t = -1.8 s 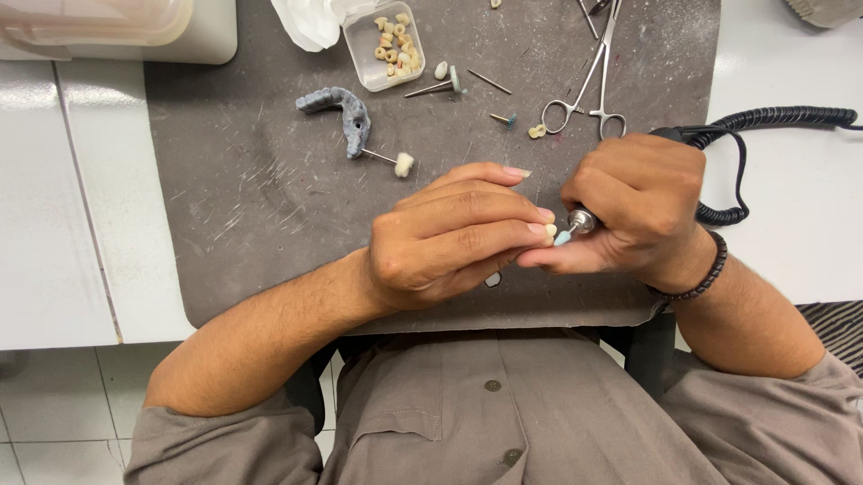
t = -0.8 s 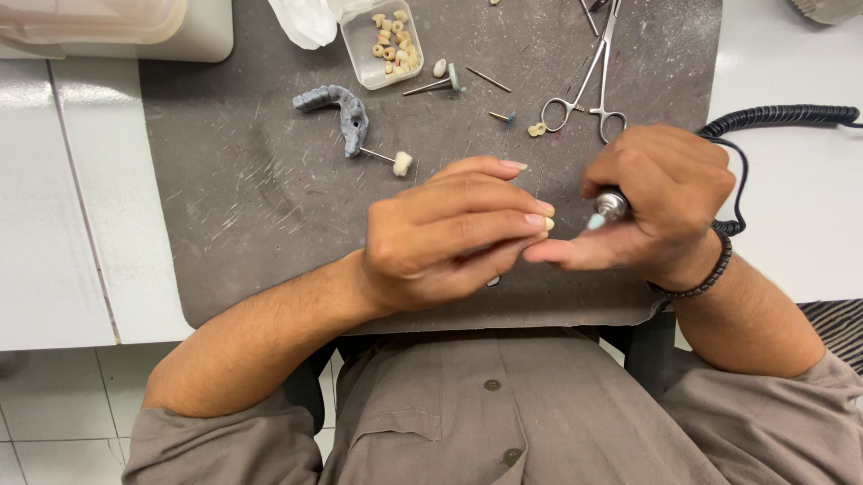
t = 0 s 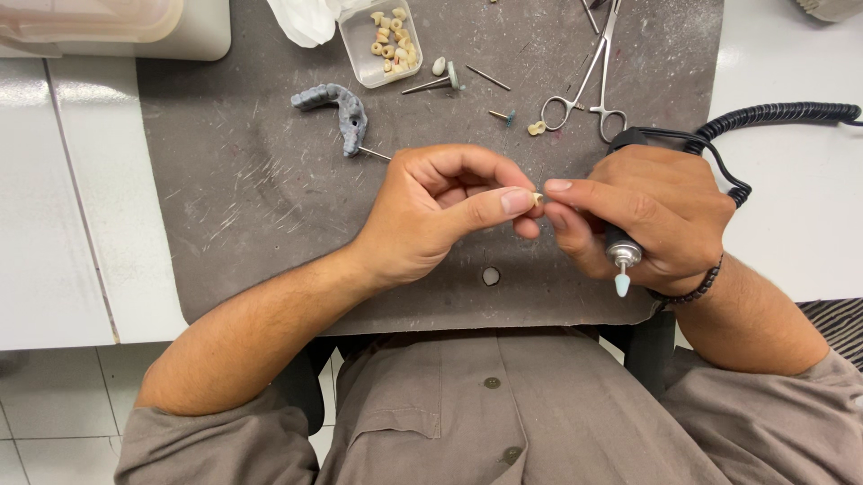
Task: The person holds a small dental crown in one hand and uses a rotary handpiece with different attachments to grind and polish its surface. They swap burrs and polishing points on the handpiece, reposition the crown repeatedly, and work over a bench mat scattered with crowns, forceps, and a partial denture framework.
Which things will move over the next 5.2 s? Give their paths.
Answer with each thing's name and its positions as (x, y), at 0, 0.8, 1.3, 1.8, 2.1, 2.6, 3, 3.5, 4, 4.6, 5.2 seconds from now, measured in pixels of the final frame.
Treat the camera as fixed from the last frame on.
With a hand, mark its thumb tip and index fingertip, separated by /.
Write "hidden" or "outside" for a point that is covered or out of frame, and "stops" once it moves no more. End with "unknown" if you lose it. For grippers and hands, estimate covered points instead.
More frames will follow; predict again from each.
small ivory dental crown: (537, 198) (543, 219) (533, 226) (496, 227) (492, 220) (493, 223) (492, 219) (491, 221) (501, 208) (515, 224) (514, 217)
corded rotary handpiece with blue polishing tip: (623, 248) (625, 258) (601, 218) (543, 212) (535, 213) (535, 206) (534, 213) (532, 216) (588, 242) (610, 250) (600, 256)
left hand: (513, 198)/(527, 192) (522, 227)/(530, 214) (516, 239)/(502, 211) (483, 233)/(459, 210) (480, 227)/(458, 209) (480, 227)/(459, 209) (478, 225)/(457, 207) (477, 226)/(455, 207) (477, 217)/(472, 225) (492, 222)/(505, 210) (495, 226)/(506, 205)
right hand: (549, 194)/(558, 180) (556, 209)/(556, 196) (502, 264)/(577, 198) (471, 265)/(571, 215) (473, 260)/(564, 218) (465, 261)/(556, 212) (469, 257)/(561, 219) (468, 259)/(557, 221) (512, 211)/(521, 193) (520, 228)/(535, 206) (528, 222)/(532, 206)

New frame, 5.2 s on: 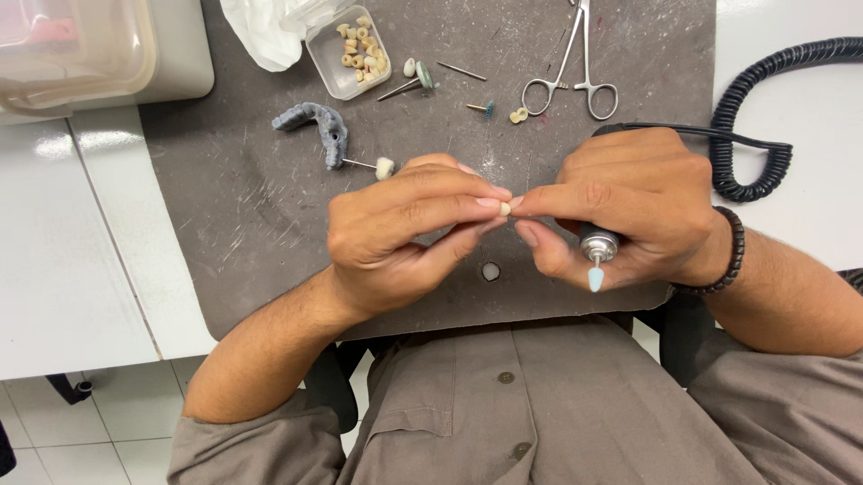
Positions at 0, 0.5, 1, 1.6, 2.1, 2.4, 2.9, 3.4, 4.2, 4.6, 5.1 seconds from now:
small ivory dental crown: (504, 209) (515, 225) (515, 227) (510, 220) (510, 221) (509, 216) (511, 222) stops
corded rotary handpiece with blue polishing tip: (599, 241) (559, 212) (560, 198) (556, 214) (555, 193) (552, 208) (559, 188) (555, 191) (557, 201) (553, 209) (556, 211)
left hand: (488, 220)/(491, 199) (505, 245)/(506, 218) (505, 249)/(503, 222) (491, 228)/(488, 211) (495, 232)/(486, 211) stops
right hand: (522, 212)/(520, 197) (489, 261)/(585, 199) (495, 259)/(591, 190) (481, 259)/(573, 202) (483, 259)/(582, 188) (486, 259)/(587, 196) (480, 256)/(584, 185) (488, 253)/(592, 185) (480, 263)/(576, 193) (483, 263)/(578, 200) (490, 261)/(598, 204)

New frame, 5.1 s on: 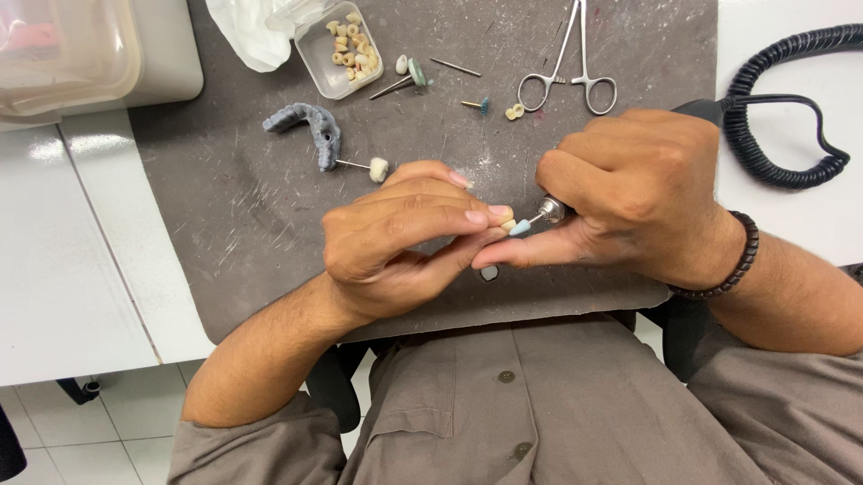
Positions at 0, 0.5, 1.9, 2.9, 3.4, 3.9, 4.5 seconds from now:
small ivory dental crown: (508, 225) (510, 231) (509, 228) (508, 228) (508, 226) (511, 231) (494, 208)
corded rotary handpiece with blue polishing tip: (554, 209) (558, 214) (557, 216) (558, 203) (556, 209) (557, 214) (581, 201)
left hand: (491, 233)/(478, 214) (491, 236)/(478, 218) (496, 236)/(473, 213) (494, 234)/(476, 215) (493, 233)/(476, 215) (494, 239)/(478, 218) (476, 217)/(459, 186)
right hand: (488, 261)/(597, 201) (487, 261)/(592, 204) (490, 265)/(604, 208) (493, 258)/(603, 199) (493, 260)/(599, 200) (490, 265)/(597, 206) (496, 223)/(577, 190)

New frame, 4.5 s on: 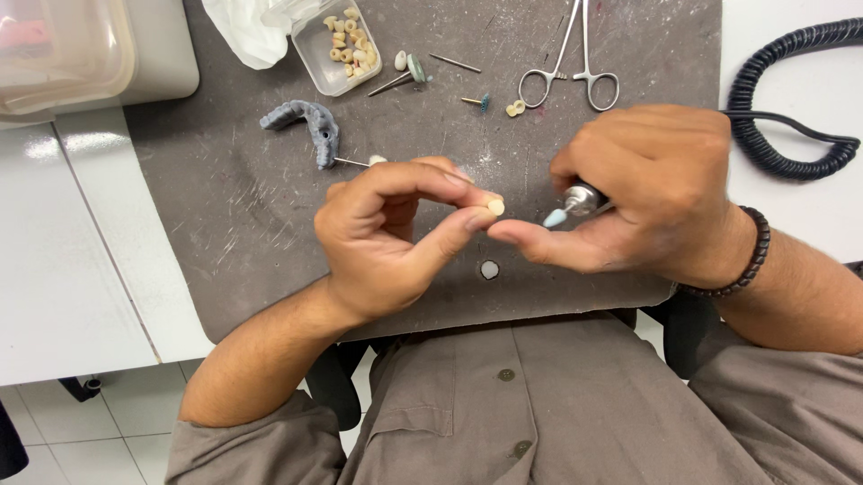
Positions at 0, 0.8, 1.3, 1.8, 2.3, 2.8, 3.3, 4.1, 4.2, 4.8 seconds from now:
small ivory dental crown: (495, 206) (501, 212) (502, 213) (508, 215) (511, 219) (512, 218) (512, 224) (509, 229) (510, 231) (497, 199)
corded rotary handpiece with blue polishing tip: (583, 199) (613, 249) (616, 238) (562, 200) (562, 198) (559, 201) (562, 207) (586, 211) (595, 223) (573, 218)
left hand: (477, 215)/(459, 185) (487, 220)/(491, 199) (490, 225)/(488, 208) (499, 238)/(498, 215) (500, 247)/(500, 222) (500, 245)/(500, 224) (499, 249)/(502, 227) (495, 248)/(498, 228) (492, 246)/(497, 230) (477, 214)/(478, 205)
right hand: (497, 221)/(579, 188) (520, 207)/(514, 193) (520, 211)/(523, 188) (498, 253)/(608, 192) (501, 252)/(612, 192) (500, 250)/(608, 192) (499, 250)/(609, 202) (504, 248)/(595, 194) (503, 245)/(576, 202) (486, 245)/(547, 187)

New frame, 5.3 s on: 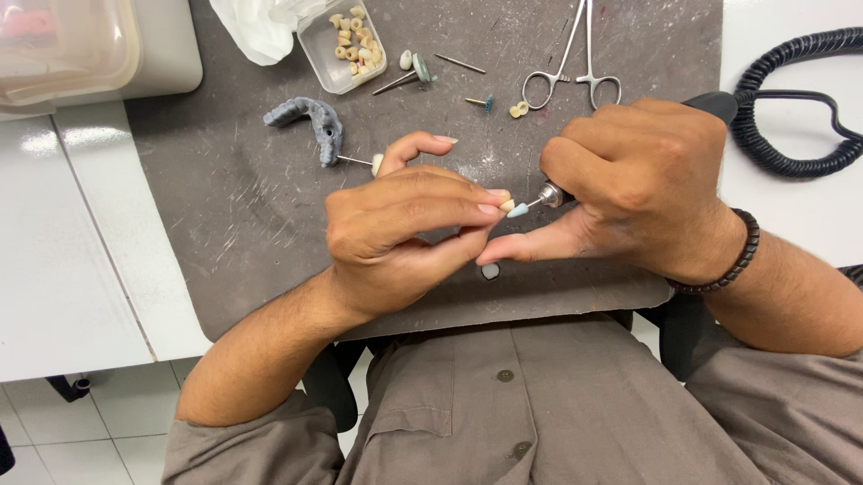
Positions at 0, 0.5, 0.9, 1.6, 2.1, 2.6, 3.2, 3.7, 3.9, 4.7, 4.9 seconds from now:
small ivory dental crown: (507, 205) (510, 211) (499, 202) (504, 212) (507, 208) (503, 191) (509, 196) (507, 196) (508, 196) (505, 199) (497, 189)
corded rotary handpiece with blue polishing tip: (554, 194) (555, 199) (602, 242) (602, 248) (603, 256) (566, 172) (555, 182) (559, 175) (560, 184) (564, 176) (581, 194)
left hand: (488, 222)/(488, 215) (491, 228)/(489, 219) (483, 221)/(476, 215) (487, 222)/(484, 194) (494, 217)/(494, 198) (490, 202)/(491, 185) (493, 203)/(498, 188) (490, 202)/(493, 188) (490, 202)/(493, 189) (491, 206)/(492, 186) (484, 201)/(493, 182)
right hand: (491, 256)/(589, 184) (489, 258)/(591, 185) (509, 205)/(519, 187) (508, 215)/(519, 195) (519, 211)/(517, 194) (484, 234)/(571, 169) (481, 232)/(575, 176) (480, 230)/(572, 169) (483, 229)/(586, 176) (481, 228)/(575, 170) (491, 209)/(572, 176)

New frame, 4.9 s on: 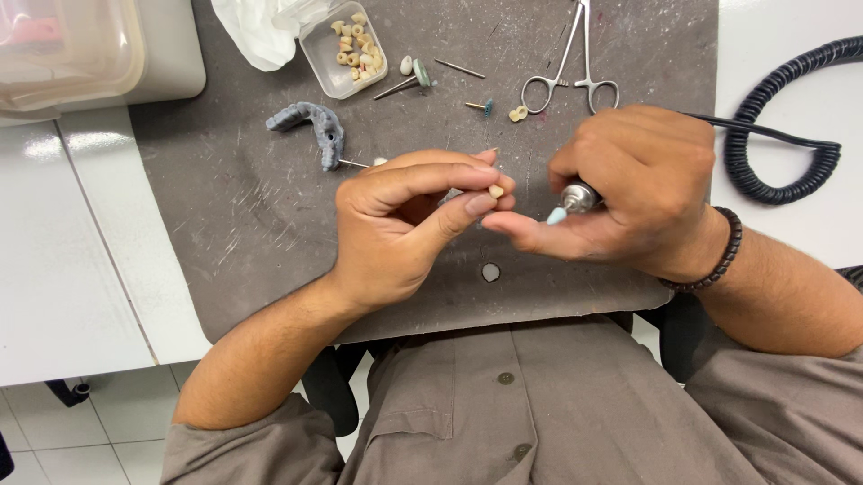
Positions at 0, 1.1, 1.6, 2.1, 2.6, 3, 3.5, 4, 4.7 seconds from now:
small ivory dental crown: (496, 191) (498, 206) (507, 215) stops
corded rotary handpiece with blue polishing tip: (580, 197) (589, 253) (604, 262) (605, 262) (602, 268) (563, 202) (556, 201) stops
left hand: (484, 203)/(492, 185) (491, 214)/(486, 193) (498, 230)/(497, 205) (499, 227)/(499, 208) (491, 229)/(488, 212) (500, 238)/(492, 218) stops
right hand: (490, 211)/(571, 179) (516, 200)/(507, 186) (519, 217)/(516, 198) (518, 220)/(518, 199) (524, 228)/(521, 206) (487, 266)/(573, 190) (492, 262)/(595, 198) (491, 258)/(592, 197) (488, 258)/(586, 203)

